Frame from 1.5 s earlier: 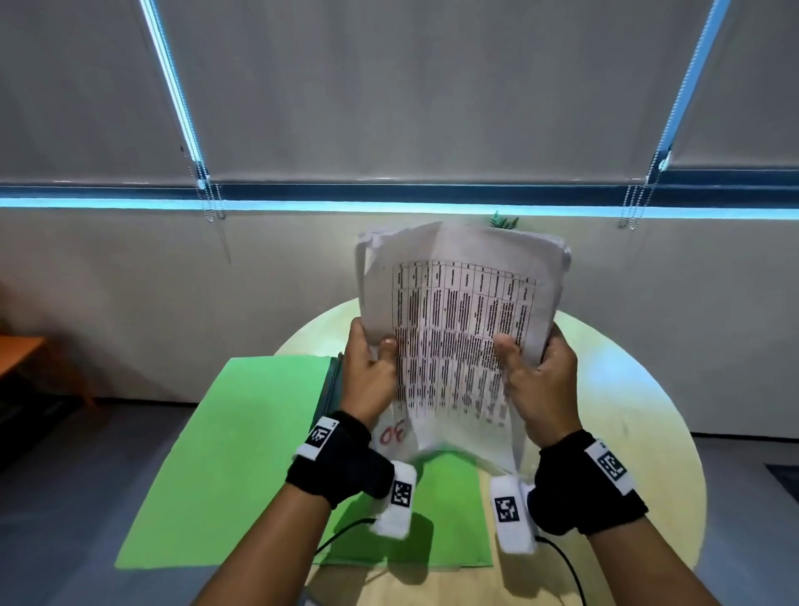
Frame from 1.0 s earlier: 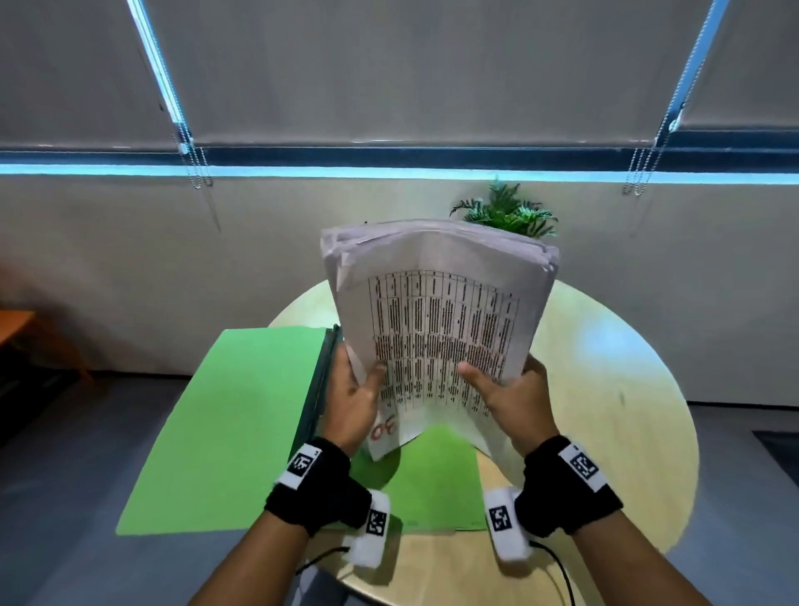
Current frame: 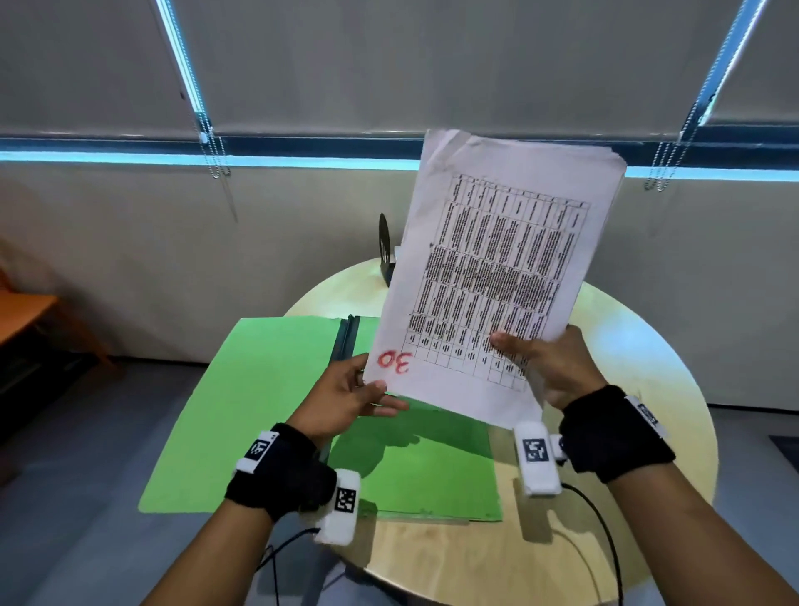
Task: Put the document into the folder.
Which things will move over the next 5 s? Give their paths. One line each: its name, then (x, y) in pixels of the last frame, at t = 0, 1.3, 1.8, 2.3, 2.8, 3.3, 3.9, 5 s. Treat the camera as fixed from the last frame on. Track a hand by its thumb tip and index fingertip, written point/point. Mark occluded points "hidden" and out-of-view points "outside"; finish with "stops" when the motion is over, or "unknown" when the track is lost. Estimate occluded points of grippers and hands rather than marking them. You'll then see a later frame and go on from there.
stack of printed papers marked 30: (494, 277) (480, 350) (476, 415) (484, 441) (488, 440) (483, 423) (499, 435) (502, 455)
blue stapler: hidden hidden (452, 284) (452, 284) (452, 284) (444, 279) (401, 283) (410, 368)
left hand: (387, 385)/(394, 362) (374, 339)/(384, 341) (394, 355)/(395, 362) (375, 405)/(373, 396) (374, 407)/(378, 387) (374, 407)/(377, 390) (380, 407)/(372, 388) (392, 406)/(385, 403)
right hand: (489, 342)/(508, 324) (535, 373)/(609, 377) (462, 336)/(473, 336) (474, 366)/(477, 367) (463, 322)/(482, 318) (440, 280)/(458, 277) (392, 293)/(404, 286) (400, 364)/(403, 371)

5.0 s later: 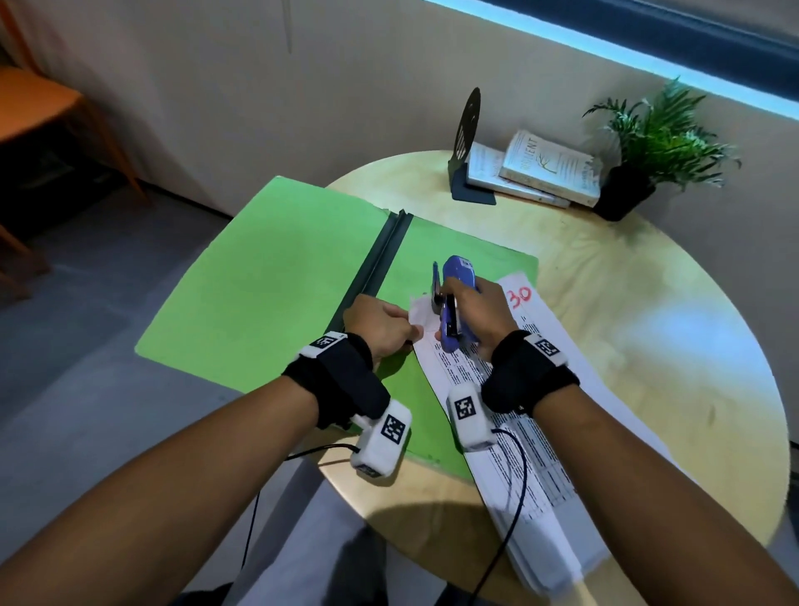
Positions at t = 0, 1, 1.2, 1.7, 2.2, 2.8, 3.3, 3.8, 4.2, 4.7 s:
stack of printed papers marked 30: (531, 431) (518, 423) (513, 425) (514, 425) (513, 424) (529, 422) (522, 402) (501, 321) (578, 205) (506, 223)
blue stapler: (456, 300) (417, 264) (409, 262) (402, 268) (405, 259) (569, 242) (588, 279) (600, 291) stops
left hand: (421, 335)/(413, 330) (420, 338)/(408, 330) (417, 341)/(406, 333) (417, 343)/(390, 317) (418, 342)/(402, 324) (428, 312)/(418, 322) (443, 292)/(436, 293) (429, 193)/(426, 205) (402, 382)/(417, 324) (402, 376)/(425, 324)
right hand: (444, 291)/(445, 300) (401, 246)/(407, 262) (407, 220)/(405, 275) (400, 224)/(401, 284) (379, 238)/(395, 263) (557, 240)/(571, 254) (574, 282)/(605, 283) (566, 316)/(558, 307) (614, 236)/(620, 230) (526, 246)/(533, 254)

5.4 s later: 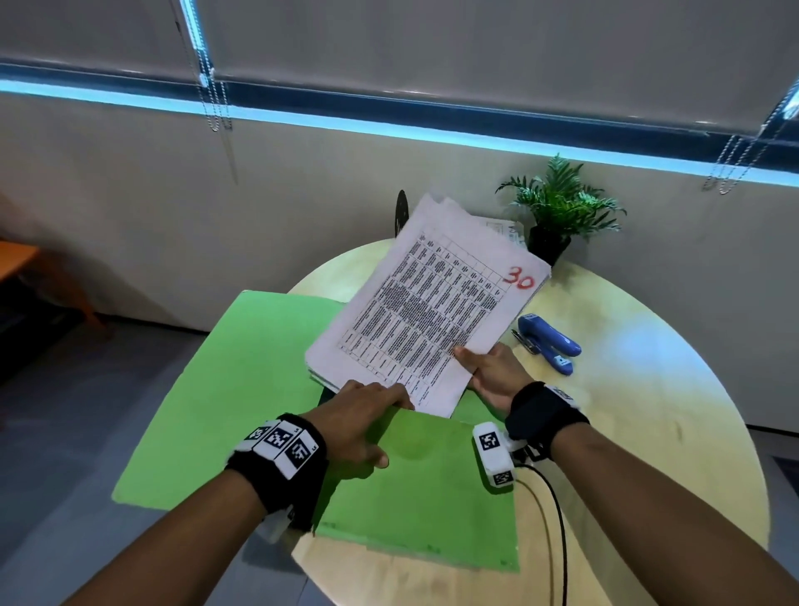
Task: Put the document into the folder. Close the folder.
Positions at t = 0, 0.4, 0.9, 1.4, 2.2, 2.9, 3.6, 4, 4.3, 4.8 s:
stack of printed papers marked 30: (427, 309) (440, 346) (438, 358) (437, 366) (431, 382) (411, 340) (427, 356) (427, 356) (427, 356) hidden
green folder with black spine: (327, 412) (335, 404) (338, 414) (342, 418) (343, 417) (343, 409) (342, 391) (344, 391) (352, 395) (429, 380)
left hand: (387, 461)/(407, 411) (391, 448)/(396, 409) (376, 423)/(369, 417) (379, 425)/(372, 419) (374, 424)/(371, 419) (378, 408)/(372, 400) (284, 421)/(215, 394) (243, 425)/(156, 396) (260, 360)/(247, 299) (458, 504)/(441, 418)
right hand: (456, 351)/(450, 339) (472, 362)/(464, 351) (470, 372)/(475, 365) (473, 376)/(503, 375) (412, 313)/(412, 312) (402, 408)/(400, 350) (426, 469)/(403, 385) (401, 492)/(395, 394) (399, 492)/(402, 393) (501, 429)/(500, 405)

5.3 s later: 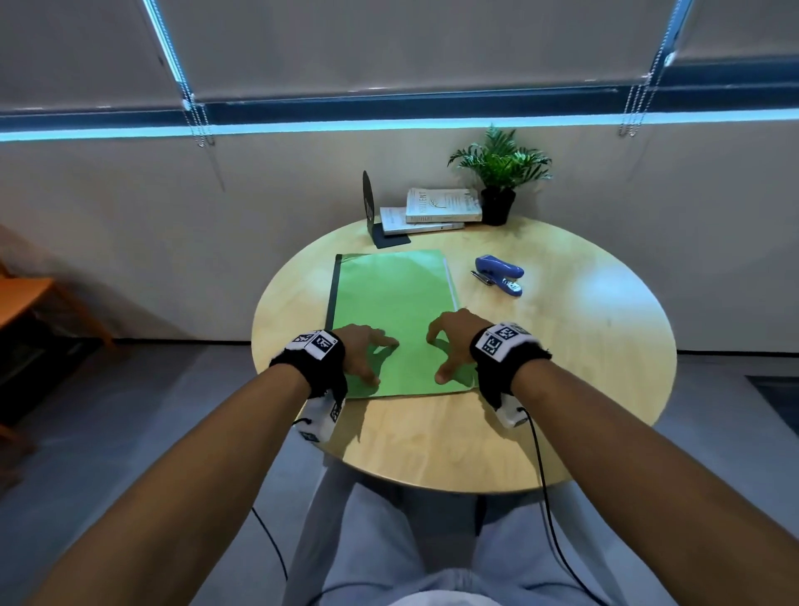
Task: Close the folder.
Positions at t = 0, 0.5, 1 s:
left hand: (381, 381)/(394, 339) (381, 370)/(392, 324) (375, 370)/(396, 303)
right hand: (437, 387)/(433, 344) (439, 365)/(426, 316) (435, 346)/(415, 296)

